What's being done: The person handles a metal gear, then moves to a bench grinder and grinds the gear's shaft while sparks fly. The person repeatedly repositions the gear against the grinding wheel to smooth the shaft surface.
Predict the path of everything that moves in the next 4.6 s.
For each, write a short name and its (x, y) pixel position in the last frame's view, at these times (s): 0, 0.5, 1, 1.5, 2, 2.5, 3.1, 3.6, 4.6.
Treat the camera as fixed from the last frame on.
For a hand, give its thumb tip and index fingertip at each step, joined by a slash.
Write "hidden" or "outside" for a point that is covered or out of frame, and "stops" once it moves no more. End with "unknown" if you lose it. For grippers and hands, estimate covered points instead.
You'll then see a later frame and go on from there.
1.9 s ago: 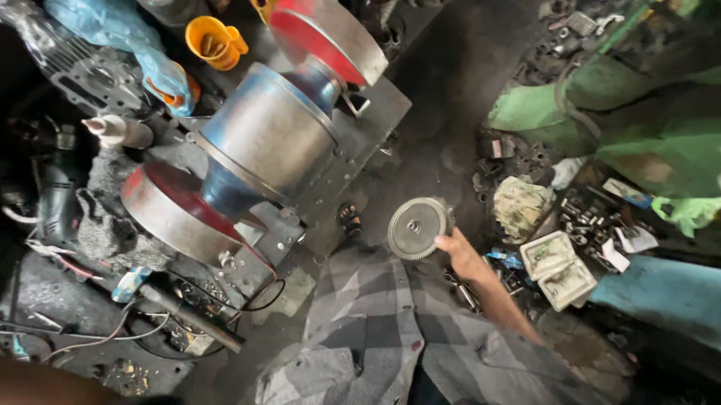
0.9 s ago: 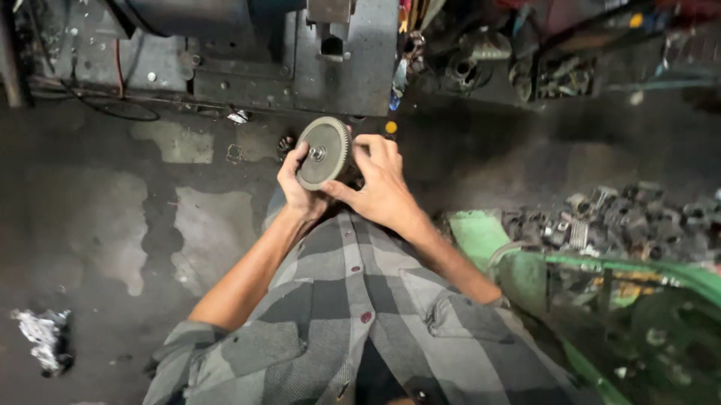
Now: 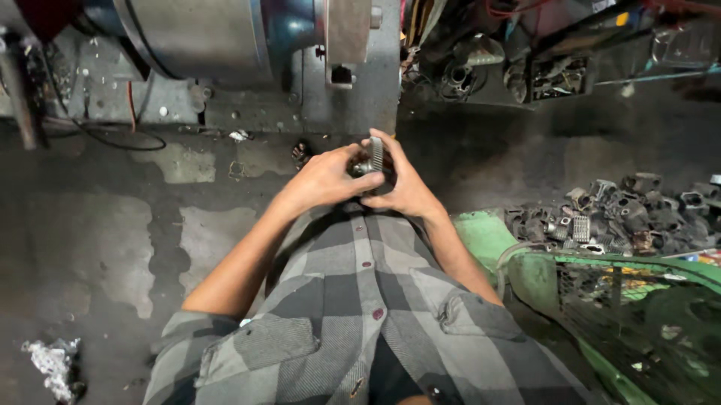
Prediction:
metal gear with splined shaft: (375, 159) (375, 134) (383, 112) (382, 100) (377, 96) stops
left hand: (379, 180)/(366, 150) (342, 140)/(341, 122) (346, 115)/(343, 99) (341, 105)/(332, 89) (333, 101)/(327, 86) (336, 101)/(328, 86) (338, 100)/(328, 85) stops
right hand: (363, 206)/(372, 131) (356, 172)/(389, 96) (362, 153)/(402, 72) (360, 146)/(396, 56) (359, 143)/(391, 52) (361, 144)/(390, 54) (362, 139)/(390, 54) (364, 131)/(388, 59) (367, 112)/(379, 63)

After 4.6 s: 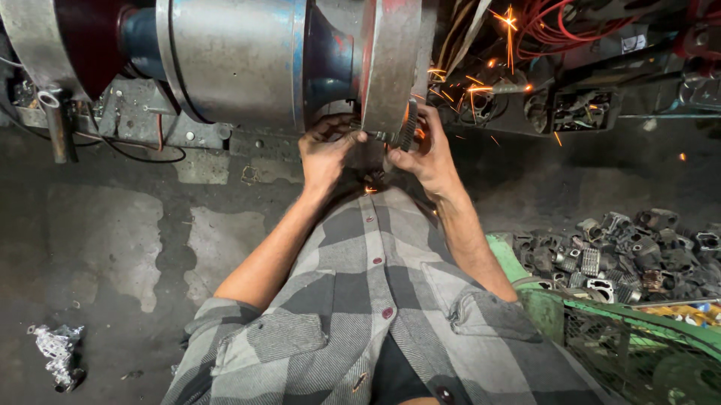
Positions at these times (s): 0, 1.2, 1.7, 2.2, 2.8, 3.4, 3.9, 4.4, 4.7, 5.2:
metal gear with splined shaft: (403, 135) (409, 178) (407, 150) (406, 140) stops
left hand: (364, 133)/(353, 120) (368, 178)/(355, 163) (366, 152)/(354, 133) (364, 138)/(356, 124) stops
right hand: (390, 157)/(406, 107) (385, 227)/(431, 139) (385, 195)/(422, 109) (383, 183)/(419, 96) (383, 182)/(418, 94) (379, 183)/(416, 98) (379, 182)/(418, 102) (380, 182)/(418, 97) (380, 181)/(417, 96) (382, 176)/(416, 97)

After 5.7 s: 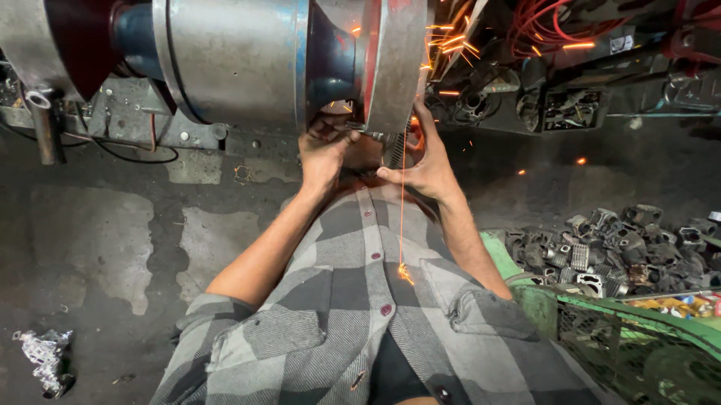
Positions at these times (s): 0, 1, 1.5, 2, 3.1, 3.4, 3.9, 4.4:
metal gear with splined shaft: (399, 142) (405, 141) (403, 140) (404, 139) (407, 159) (407, 143) (408, 142) (402, 143)
left hand: (358, 133)/(347, 116) (360, 135)/(351, 123) (358, 134)/(349, 121) (360, 133)/(350, 120) (367, 162)/(361, 142) (363, 142)/(355, 129) (364, 138)/(355, 126) (359, 137)/(351, 124)
right hand: (379, 175)/(412, 96) (384, 173)/(413, 99) (381, 170)/(410, 99) (383, 173)/(411, 97) (388, 203)/(424, 118) (386, 179)/(416, 103) (389, 170)/(413, 100) (384, 169)/(406, 100)

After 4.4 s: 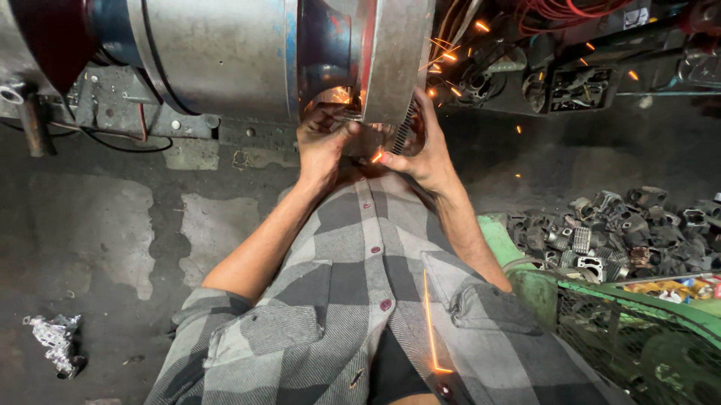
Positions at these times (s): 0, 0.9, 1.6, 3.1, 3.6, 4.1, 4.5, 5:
metal gear with splined shaft: (402, 130) (404, 128) (405, 126) (402, 131) (411, 173) (413, 180) (408, 159) (406, 132)
left hand: (358, 123)/(348, 110) (360, 124)/(350, 108) (361, 122)/(352, 107) (361, 118)/(352, 100) (363, 162)/(361, 150) (369, 174)/(365, 158) (363, 152)/(362, 132) (363, 133)/(354, 111)
right hand: (383, 159)/(407, 84) (383, 159)/(409, 85) (386, 160)/(411, 85) (381, 162)/(414, 78) (379, 201)/(430, 146) (379, 201)/(436, 174) (378, 194)/(428, 126) (383, 174)/(421, 90)

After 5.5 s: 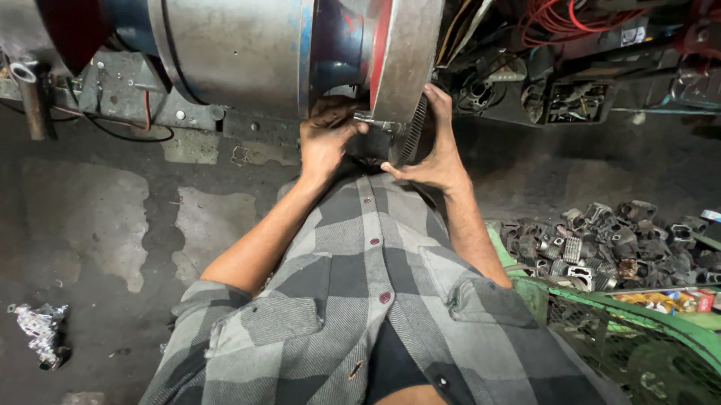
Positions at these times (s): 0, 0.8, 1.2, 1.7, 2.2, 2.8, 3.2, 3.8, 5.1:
metal gear with splined shaft: (410, 129) (406, 127) (405, 127) (405, 126) (406, 124) (412, 175) (416, 188) (410, 168) (407, 133)
left hand: (366, 125)/(358, 107) (361, 124)/(354, 108) (361, 125)/(354, 105) (362, 124)/(355, 106) (361, 121)/(355, 104) (369, 170)/(370, 156) (374, 188)/(377, 167) (367, 158)/(371, 146) (366, 129)/(356, 117)
right hand: (386, 168)/(428, 87) (382, 168)/(420, 83) (383, 168)/(421, 81) (383, 166)/(419, 80) (384, 162)/(419, 77) (383, 200)/(425, 164) (381, 214)/(443, 173) (381, 213)/(437, 133) (391, 180)/(428, 95)

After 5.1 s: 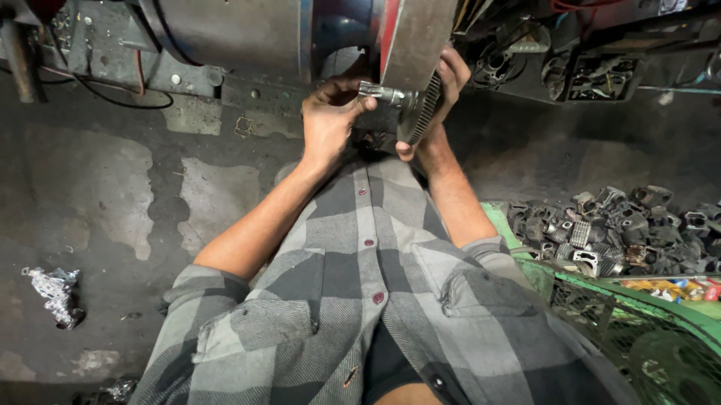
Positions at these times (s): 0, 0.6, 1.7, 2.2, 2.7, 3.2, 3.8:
right hand: (398, 156)/(444, 63) (404, 152)/(447, 58) (410, 143)/(442, 52) (408, 136)/(442, 49) (415, 134)/(441, 43) (413, 130)/(430, 63) (417, 124)/(429, 55)

